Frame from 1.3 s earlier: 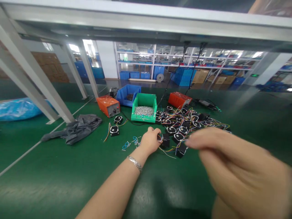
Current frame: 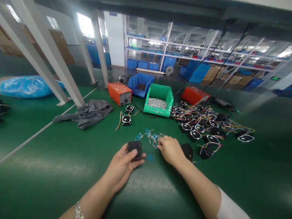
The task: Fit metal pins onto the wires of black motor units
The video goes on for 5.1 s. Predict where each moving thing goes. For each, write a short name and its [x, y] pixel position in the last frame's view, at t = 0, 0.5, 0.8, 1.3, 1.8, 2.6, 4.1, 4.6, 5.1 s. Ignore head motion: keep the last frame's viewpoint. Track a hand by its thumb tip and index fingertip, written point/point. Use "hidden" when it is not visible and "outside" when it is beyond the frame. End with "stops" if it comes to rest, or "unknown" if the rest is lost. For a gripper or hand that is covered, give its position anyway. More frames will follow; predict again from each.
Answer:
black motor unit with wires: [135, 150] [141, 156] [140, 155] [130, 147] [132, 144] [144, 150] [134, 148] [134, 148] [137, 151]
small blue ring: hidden [145, 159] [142, 156] [137, 151] [133, 146] hidden hidden hidden hidden
left hand: [138, 150]/[137, 146] [142, 151]/[141, 149] [143, 152]/[141, 149] [139, 148]/[133, 142] [131, 143]/[135, 139] [143, 160]/[150, 152] [140, 153]/[131, 140] [140, 154]/[134, 141] [138, 148]/[138, 142]
right hand: [159, 145]/[160, 146] [147, 158]/[150, 162] [147, 157]/[148, 158] [156, 145]/[159, 146] [153, 144]/[150, 143] [150, 147]/[150, 149] [155, 144]/[151, 141] [165, 142]/[159, 136] [164, 141]/[159, 140]

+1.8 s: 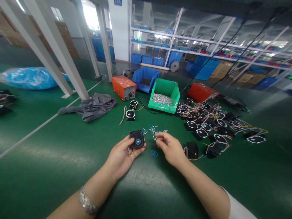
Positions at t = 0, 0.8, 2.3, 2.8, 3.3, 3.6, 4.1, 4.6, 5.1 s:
black motor unit with wires: [137, 139] [149, 146] [139, 144] [139, 143] [142, 147] [145, 151] [144, 152] stops
left hand: [136, 138]/[139, 134] [148, 156]/[155, 149] [145, 149]/[136, 135] [145, 149]/[139, 136] [142, 144]/[143, 138] [146, 147]/[143, 144] [146, 149]/[147, 143] [148, 153]/[149, 145] [147, 150]/[142, 143]
right hand: [157, 141]/[155, 139] [155, 144]/[156, 146] [161, 141]/[156, 138] [170, 139]/[163, 132] [169, 138]/[163, 137] [172, 144]/[166, 144] [160, 145]/[158, 143] [156, 147]/[154, 148] [157, 146]/[153, 146]

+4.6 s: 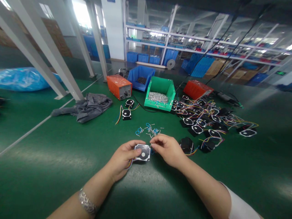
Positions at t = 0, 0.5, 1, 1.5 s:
black motor unit with wires: [142, 153] [142, 151] [147, 166] [147, 166]
left hand: [144, 150]/[145, 143] [142, 148]/[139, 141] [149, 162]/[145, 153] [148, 161]/[145, 153]
right hand: [152, 145]/[150, 145] [153, 143]/[149, 144] [151, 150]/[150, 152] [149, 151]/[144, 155]

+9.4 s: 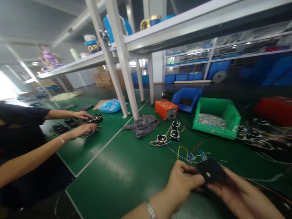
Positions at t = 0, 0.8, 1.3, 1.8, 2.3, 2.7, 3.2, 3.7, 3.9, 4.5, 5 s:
black motor unit with wires: [211, 172] [185, 165] [205, 183] [198, 177] [192, 171] [198, 176] [199, 179] [197, 178] [201, 183] [195, 174] [197, 176]
left hand: [204, 178]/[193, 170] [185, 161]/[187, 162] [202, 177]/[207, 180] [197, 171]/[200, 174] [196, 170]/[193, 169] [193, 169]/[197, 167] [207, 188]/[203, 178] [198, 175]/[193, 168] [204, 185]/[199, 172] [196, 174]/[191, 160] [196, 174]/[187, 163]
right hand: [221, 170]/[212, 165] [220, 182]/[220, 184] [214, 182]/[215, 188] [222, 178]/[213, 174] [232, 194]/[227, 198] [238, 194]/[227, 192] [212, 187]/[215, 186] [217, 181]/[215, 179] [217, 178]/[217, 180] [221, 177]/[213, 170] [212, 175]/[205, 165]

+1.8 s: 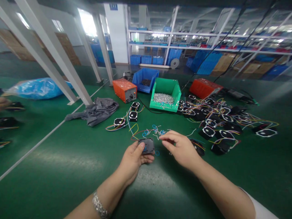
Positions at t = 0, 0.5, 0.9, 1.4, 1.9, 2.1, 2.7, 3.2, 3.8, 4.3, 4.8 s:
black motor unit with wires: [146, 147] [142, 144] [145, 147] [147, 148] [145, 149] [148, 152] [146, 145] [147, 147] [148, 152] [149, 159] [148, 158]
left hand: [145, 143]/[149, 144] [144, 142]/[144, 141] [141, 142]/[146, 139] [152, 154]/[150, 146] [145, 146]/[143, 140] [149, 153]/[147, 143] [144, 145]/[142, 134] [145, 145]/[140, 138] [147, 144]/[144, 144] [151, 152]/[145, 145] [151, 152]/[145, 149]
right hand: [164, 142]/[158, 140] [170, 150]/[166, 154] [173, 148]/[168, 149] [156, 151]/[158, 150] [160, 145]/[158, 145] [160, 143]/[160, 144] [164, 141]/[159, 137] [160, 141]/[156, 135] [159, 142]/[156, 142] [166, 148]/[163, 151] [158, 147]/[158, 149]

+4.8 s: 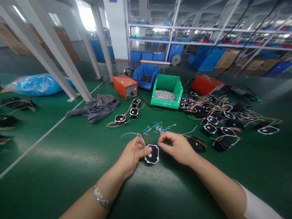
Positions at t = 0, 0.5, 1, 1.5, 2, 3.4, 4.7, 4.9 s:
black motor unit with wires: [151, 154] [153, 156] [156, 168] [144, 156] [110, 132] [133, 109] stops
black motor unit with wires: [197, 144] [197, 144] [197, 144] [197, 144] hidden [160, 145] [151, 147] [148, 144]
left hand: [153, 148]/[146, 146] [154, 151]/[146, 148] [159, 163]/[149, 157] [148, 148]/[138, 148] [104, 131]/[98, 125] [167, 145]/[167, 136] [150, 142]/[153, 143] [147, 139]/[149, 140]
right hand: [160, 144]/[160, 145] [162, 142]/[159, 139] [154, 152]/[153, 156] [159, 145]/[150, 146] [185, 145]/[178, 134] [166, 153]/[164, 129] [163, 138]/[160, 138] [178, 124]/[175, 120]

